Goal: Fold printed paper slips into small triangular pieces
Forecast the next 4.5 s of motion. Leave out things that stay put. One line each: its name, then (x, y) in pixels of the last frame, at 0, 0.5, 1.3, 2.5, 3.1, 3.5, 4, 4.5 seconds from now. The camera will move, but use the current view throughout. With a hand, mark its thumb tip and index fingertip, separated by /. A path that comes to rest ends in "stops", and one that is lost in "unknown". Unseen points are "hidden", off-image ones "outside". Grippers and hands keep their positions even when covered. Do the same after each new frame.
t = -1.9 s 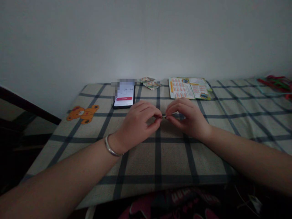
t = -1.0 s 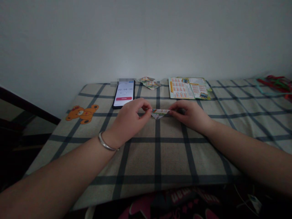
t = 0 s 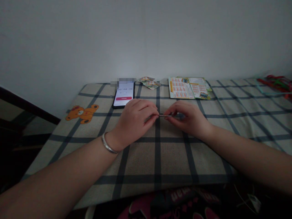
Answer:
left hand: (156, 115)/(157, 115) (157, 117)/(158, 118) (159, 120)/(159, 121) (160, 119)/(161, 120) (161, 120)/(160, 123) (162, 121)/(160, 120) (162, 122)/(161, 123) (161, 122)/(159, 124)
right hand: (167, 118)/(166, 116) (166, 122)/(164, 122) (166, 124)/(164, 123) (168, 120)/(167, 118) (167, 122)/(167, 121) (166, 122)/(167, 122) stops

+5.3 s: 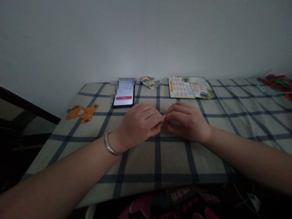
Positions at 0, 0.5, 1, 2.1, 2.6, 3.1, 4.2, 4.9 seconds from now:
folded printed paper slip: (164, 116) (164, 117) (162, 118) (160, 121) (162, 118) (163, 115) (162, 117) (161, 120)
left hand: (160, 121)/(160, 122) (158, 120)/(156, 122) (153, 119)/(160, 112) (154, 116)/(158, 116) (159, 118)/(163, 118) (161, 121)/(164, 121) (160, 121)/(166, 104) (157, 119)/(164, 108)
right hand: (165, 123)/(166, 123) (168, 119)/(168, 121) (165, 125)/(165, 124) (163, 125)/(161, 120) (163, 119)/(163, 117) (163, 117)/(167, 111) (164, 117)/(164, 110) (165, 119)/(162, 113)

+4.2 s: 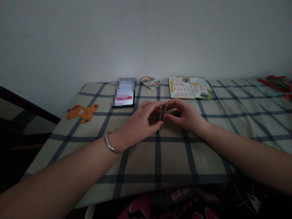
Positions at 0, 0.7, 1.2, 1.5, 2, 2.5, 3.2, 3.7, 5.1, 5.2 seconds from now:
folded printed paper slip: (162, 117) (162, 120) (161, 125) (161, 125) (162, 125) (161, 122) (159, 122) (159, 125) (159, 123) (159, 123)
left hand: (161, 121)/(166, 105) (157, 119)/(164, 108) (155, 122)/(161, 118) (155, 124)/(161, 121) (156, 127)/(162, 123) (156, 119)/(158, 113) (153, 116)/(153, 116) (155, 117)/(152, 117) (154, 124)/(155, 122) (154, 123)/(156, 123)
right hand: (164, 117)/(164, 110) (166, 119)/(163, 113) (168, 123)/(161, 118) (169, 122)/(160, 120) (170, 121)/(161, 122) (167, 119)/(165, 117) (165, 120)/(169, 122) (164, 122)/(166, 123) (166, 127)/(163, 127) (167, 127)/(163, 127)

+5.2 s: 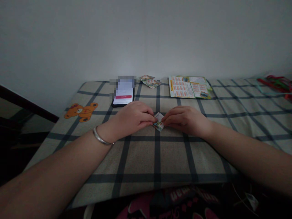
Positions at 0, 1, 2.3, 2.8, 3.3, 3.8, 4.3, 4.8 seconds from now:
left hand: (153, 122)/(156, 122) (152, 125)/(159, 125) (151, 126)/(159, 124) (149, 125)/(159, 124) (148, 126)/(158, 126) (147, 124)/(158, 126) (147, 125)/(158, 126) (147, 127)/(154, 125)

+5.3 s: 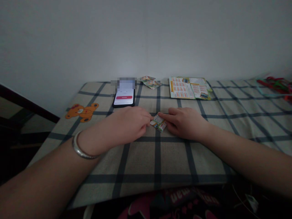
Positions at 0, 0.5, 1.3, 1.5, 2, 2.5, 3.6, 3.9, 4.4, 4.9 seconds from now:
folded printed paper slip: (159, 122) (161, 122) (159, 118) (160, 118) (162, 119) (161, 116) (163, 116) (162, 115) (163, 117) (163, 117)
left hand: (147, 125)/(152, 125) (154, 126)/(156, 120) (154, 122)/(156, 119) (155, 120)/(155, 119) (155, 119)/(154, 120) (155, 115)/(159, 113) (161, 121)/(165, 117) (159, 116)/(163, 112) (160, 118)/(161, 114) (159, 116)/(162, 117)
right hand: (168, 124)/(159, 115) (169, 124)/(162, 116) (168, 120)/(166, 119) (168, 121)/(166, 119) (168, 122)/(167, 121) (168, 124)/(169, 121) (168, 119)/(168, 117) (168, 117)/(166, 117) (168, 117)/(167, 117) (165, 118)/(167, 119)

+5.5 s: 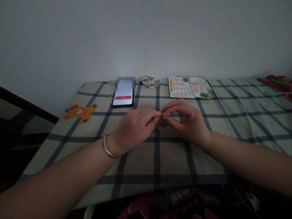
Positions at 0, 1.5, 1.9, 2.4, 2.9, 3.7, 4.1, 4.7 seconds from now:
folded printed paper slip: (162, 120) (161, 119) (160, 121) (160, 122) (160, 114) (161, 116) (158, 111) (158, 115)
left hand: (158, 117)/(160, 117) (157, 118)/(159, 119) (156, 119)/(157, 124) (157, 120)/(156, 125) (152, 110)/(154, 113) (157, 118)/(155, 116) (155, 114)/(153, 112) (153, 115)/(155, 114)
right hand: (163, 117)/(164, 119) (163, 120)/(165, 121) (162, 122)/(164, 123) (163, 123)/(163, 125) (163, 118)/(164, 116) (165, 113)/(167, 113) (164, 116)/(166, 117) (167, 116)/(166, 115)

